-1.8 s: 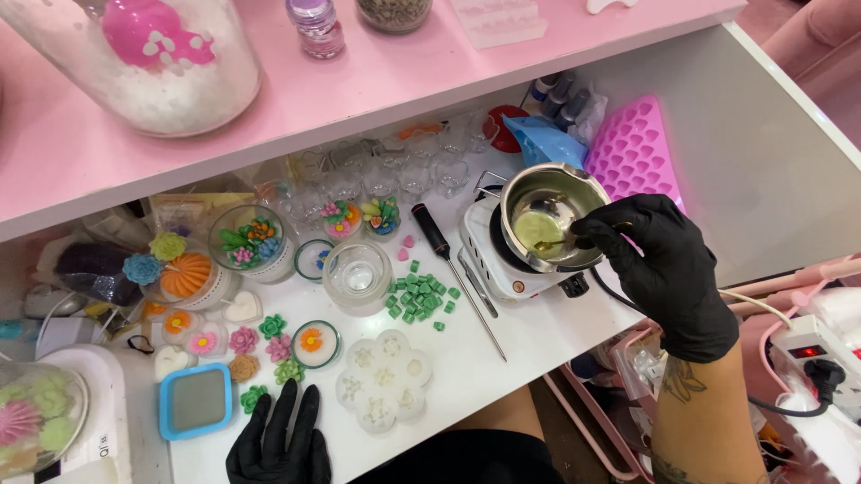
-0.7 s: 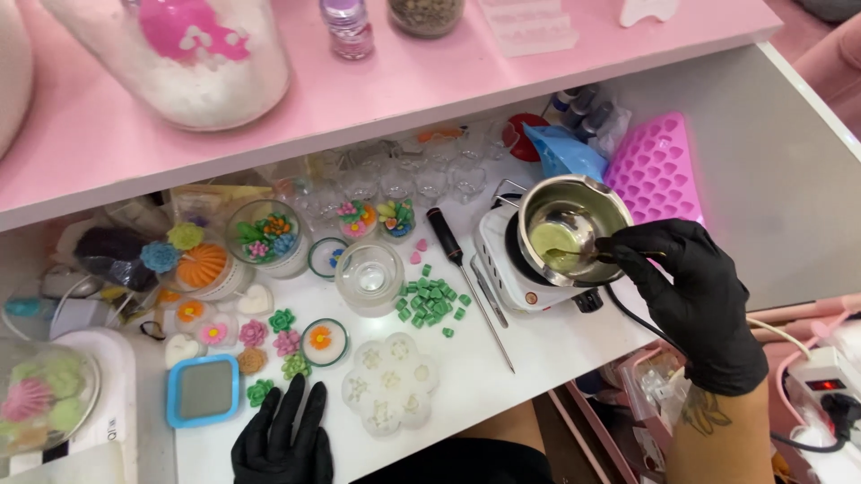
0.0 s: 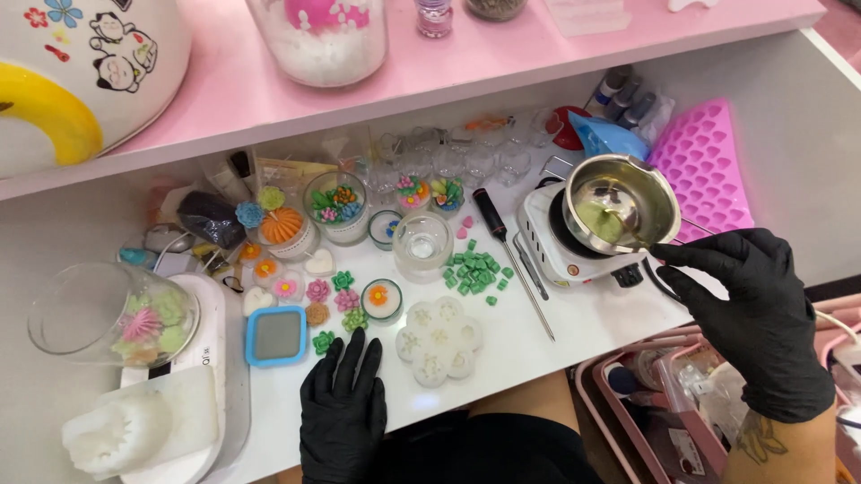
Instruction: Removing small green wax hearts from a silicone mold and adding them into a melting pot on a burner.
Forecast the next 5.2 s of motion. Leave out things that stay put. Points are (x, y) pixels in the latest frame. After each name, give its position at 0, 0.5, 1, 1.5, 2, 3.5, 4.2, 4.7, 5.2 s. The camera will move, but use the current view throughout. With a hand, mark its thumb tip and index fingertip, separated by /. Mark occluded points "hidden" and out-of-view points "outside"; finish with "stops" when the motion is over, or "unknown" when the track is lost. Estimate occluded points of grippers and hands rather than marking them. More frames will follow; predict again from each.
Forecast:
small green wax heart: (491, 300) (491, 300) (491, 300) (491, 300) (492, 295) hidden hidden (513, 294) hidden
right hand: (672, 278)/(673, 253) (570, 355)/(569, 341) (544, 330)/(535, 309) (519, 304)/(518, 278) (510, 306)/(501, 287) (496, 310)/(495, 294) (514, 305)/(504, 292) (514, 304)/(510, 283) (514, 299)/(508, 274)

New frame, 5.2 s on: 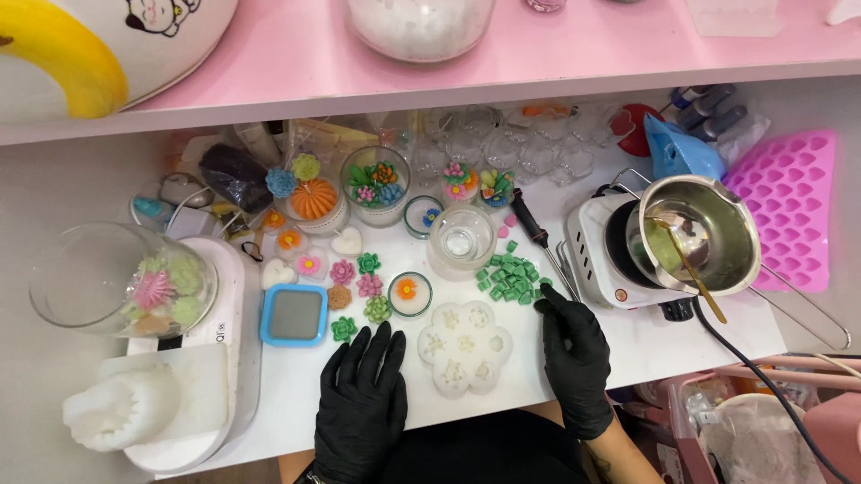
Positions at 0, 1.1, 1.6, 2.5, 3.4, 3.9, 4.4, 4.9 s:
right hand: (547, 317)/(546, 290) (526, 318)/(534, 306) (528, 318)/(536, 307) (534, 319)/(539, 304) (518, 317)/(534, 304) (527, 318)/(534, 307) (534, 312)/(539, 297) (529, 317)/(530, 303)

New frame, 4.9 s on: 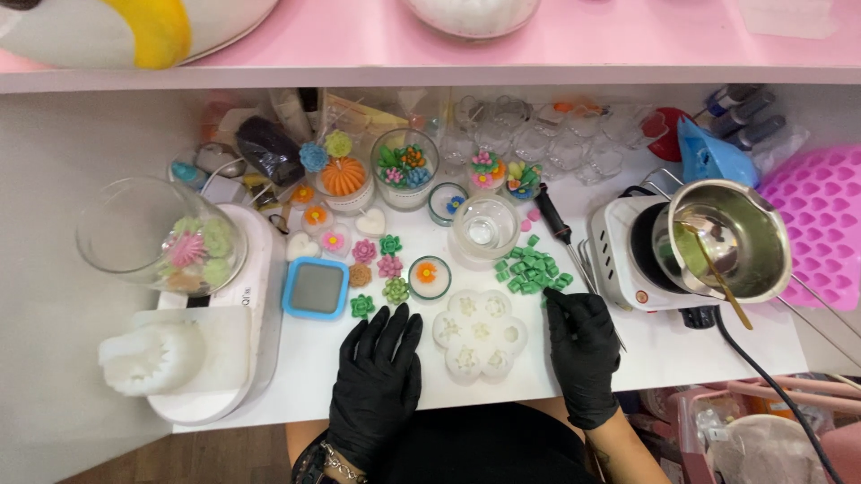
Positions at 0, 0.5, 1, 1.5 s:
gold metal spoon: (716, 272) (716, 272) (716, 272) (749, 240)
left hand: (413, 362)/(416, 317) (388, 321)/(386, 278) (387, 326)/(386, 292) (375, 346)/(368, 310)
right hand: (548, 310)/(551, 296) (559, 306)/(563, 291) (712, 348)/(791, 329) (776, 276)/(804, 245)

